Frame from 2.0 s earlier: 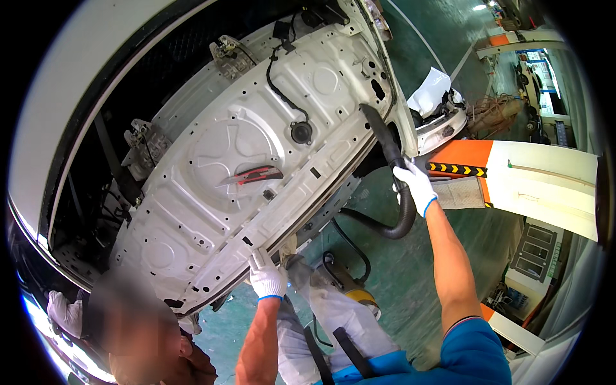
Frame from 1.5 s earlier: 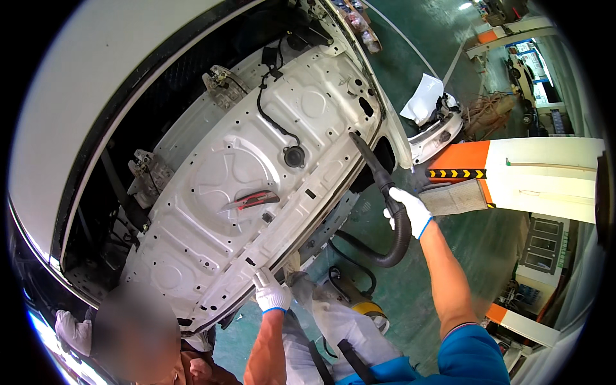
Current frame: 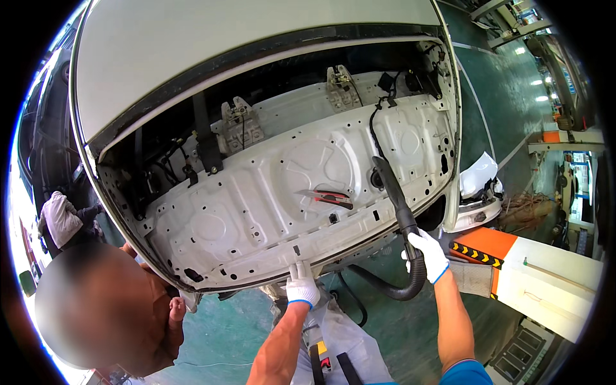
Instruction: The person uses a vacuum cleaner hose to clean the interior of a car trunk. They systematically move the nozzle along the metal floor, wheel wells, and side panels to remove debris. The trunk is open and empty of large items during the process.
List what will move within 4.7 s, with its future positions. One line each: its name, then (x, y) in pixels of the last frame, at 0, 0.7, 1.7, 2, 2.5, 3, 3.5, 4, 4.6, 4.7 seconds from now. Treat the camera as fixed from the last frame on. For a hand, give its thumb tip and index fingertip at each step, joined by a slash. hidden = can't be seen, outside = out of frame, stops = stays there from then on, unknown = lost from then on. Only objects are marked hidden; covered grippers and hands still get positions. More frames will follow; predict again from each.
black vacuum hose with flat nozzle: (405, 218) (336, 213) (272, 235) (253, 236) (218, 249) (231, 277) (260, 277) (297, 249) (474, 314) (483, 326)
left hand: (313, 283)/(304, 261) (317, 282)/(311, 260) (324, 283)/(318, 264) (325, 280)/(319, 261) (330, 266)/(324, 253) (295, 272)/(290, 263) (293, 269)/(286, 261) (282, 278)/(277, 267) (266, 266)/(264, 259) (265, 266)/(264, 258)
right hand: (410, 233)/(406, 229) (337, 231)/(339, 225) (267, 256)/(280, 234) (247, 257)/(263, 238) (217, 271)/(229, 248) (234, 295)/(231, 261) (266, 296)/(258, 259) (304, 267)/(285, 223) (460, 324)/(479, 301) (471, 333)/(488, 318)

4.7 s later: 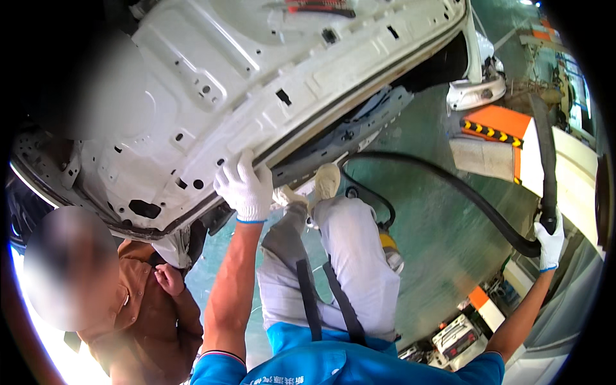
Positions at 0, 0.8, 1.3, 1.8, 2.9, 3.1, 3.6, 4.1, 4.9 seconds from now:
black vacuum hose with flat nozzle: (549, 214) (422, 188) (357, 175) (333, 182) (296, 178) (287, 177) (258, 165) (251, 156) (269, 132)
left hand: (256, 167)/(248, 152) (243, 164)/(232, 153) (227, 137)/(198, 125) (233, 150)/(212, 129) (293, 178)/(287, 170) (277, 181)/(271, 169) (197, 206)/(188, 205) (198, 206)/(192, 207) (199, 206)/(194, 207)
right hand: (538, 222)/(550, 203) (412, 195)/(428, 174) (366, 193)/(363, 168) (344, 198)/(344, 182) (314, 194)/(292, 174) (309, 181)/(285, 170) (272, 166)/(259, 160) (272, 155)/(252, 148) (255, 132)/(232, 117)

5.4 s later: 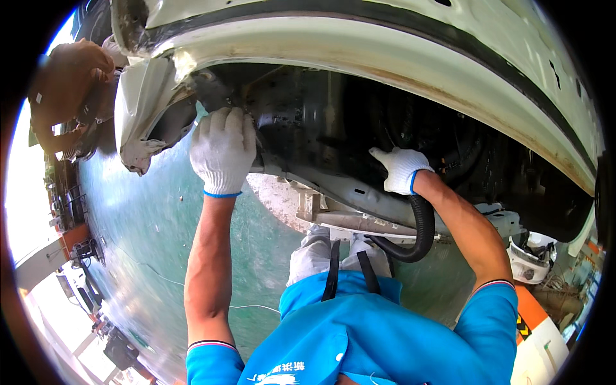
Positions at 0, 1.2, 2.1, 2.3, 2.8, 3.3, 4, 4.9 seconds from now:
black vacuum hose with flat nozzle: (375, 165) (369, 137) (318, 130) (320, 126) (316, 123) (317, 98) (343, 82) (372, 89)
right hand: (394, 178)/(375, 151) (387, 158)/(360, 124) (343, 145)/(340, 140) (344, 139)/(336, 130) (333, 134)/(325, 121) (336, 114)/(325, 98) (349, 99)/(350, 66) (345, 79)/(349, 76)

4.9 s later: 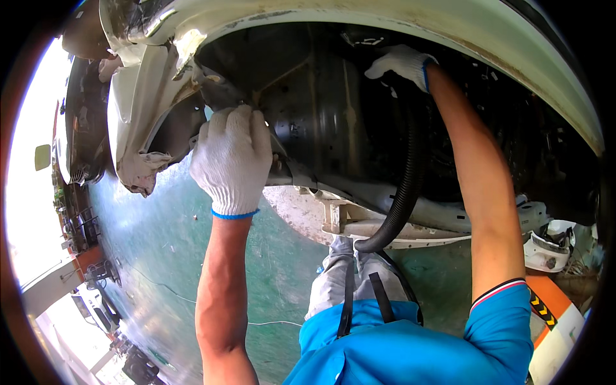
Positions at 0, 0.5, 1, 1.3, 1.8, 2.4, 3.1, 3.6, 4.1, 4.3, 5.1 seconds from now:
black vacuum hose with flat nozzle: (397, 85) (367, 101) (346, 71) (341, 73) (344, 76) (345, 130) (335, 123) (322, 118) (312, 105) (292, 110) (330, 124)
right hand: (367, 75)/(369, 72) (386, 130)/(373, 94) (363, 82)/(353, 67) (354, 81)/(354, 81) (366, 86)/(355, 76) (368, 144)/(359, 132) (356, 136)/(340, 123) (338, 128)/(329, 119) (326, 115)/(318, 102) (302, 116)/(301, 117) (348, 140)/(337, 125)

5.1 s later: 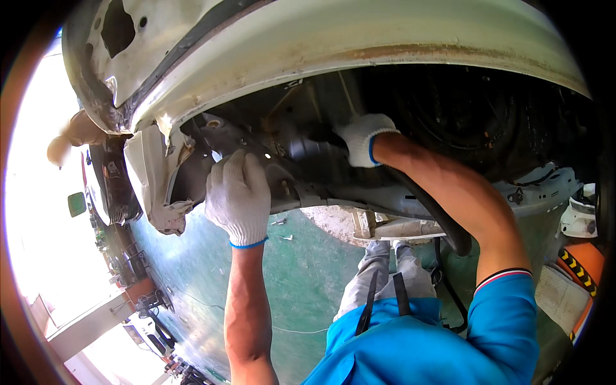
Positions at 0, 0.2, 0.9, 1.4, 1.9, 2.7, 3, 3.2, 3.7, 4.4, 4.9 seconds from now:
black vacuum hose with flat nozzle: (333, 138) (324, 146) (293, 140) (300, 145) (293, 144) (409, 229) (417, 227) (411, 222) (297, 146) (451, 227) (447, 276)
left hand: (248, 157)/(242, 153) (242, 161)/(236, 157) (234, 164)/(227, 159) (236, 165)/(229, 160) (232, 169)/(226, 164) (231, 166)/(225, 162) (232, 166)/(226, 163) (230, 170)/(224, 166) (234, 166)/(226, 161) (239, 166)/(232, 160) (243, 168)/(238, 159)
right hand: (354, 149)/(342, 136) (343, 155)/(336, 148) (302, 151)/(302, 152) (309, 151)/(311, 149) (303, 153)/(300, 147) (330, 166)/(323, 162) (348, 172)/(338, 169) (337, 162)/(327, 159) (320, 163)/(311, 157) (379, 178)/(362, 173) (388, 181)/(365, 170)

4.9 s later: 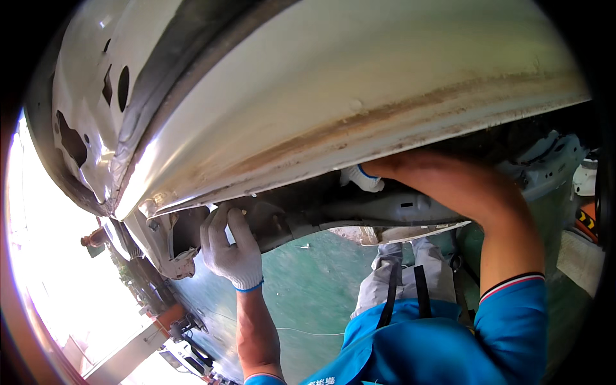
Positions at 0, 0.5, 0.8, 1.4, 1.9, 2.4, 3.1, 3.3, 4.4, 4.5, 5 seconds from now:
black vacuum hose with flat nozzle: (456, 269) (431, 188) (389, 149) (387, 181) (404, 173) (394, 198) (410, 197) (426, 157) (409, 175) (407, 170) (394, 183)
left hand: (231, 212)/(225, 204) (229, 208)/(222, 204) (245, 212)/(226, 201) (366, 187)/(349, 173) (371, 195)/(359, 170) (378, 204)/(361, 183) (392, 209)/(370, 172) (298, 246)/(276, 235) (213, 230)/(211, 220) stops
right hand: (383, 184)/(359, 175) (382, 170)/(346, 151) (420, 177)/(356, 137) (420, 211)/(368, 158) (450, 204)/(380, 156) (443, 220)/(385, 170) (461, 212)/(406, 166) (455, 185)/(394, 132) (449, 191)/(385, 151) (447, 199)/(377, 152) (432, 208)/(372, 163)

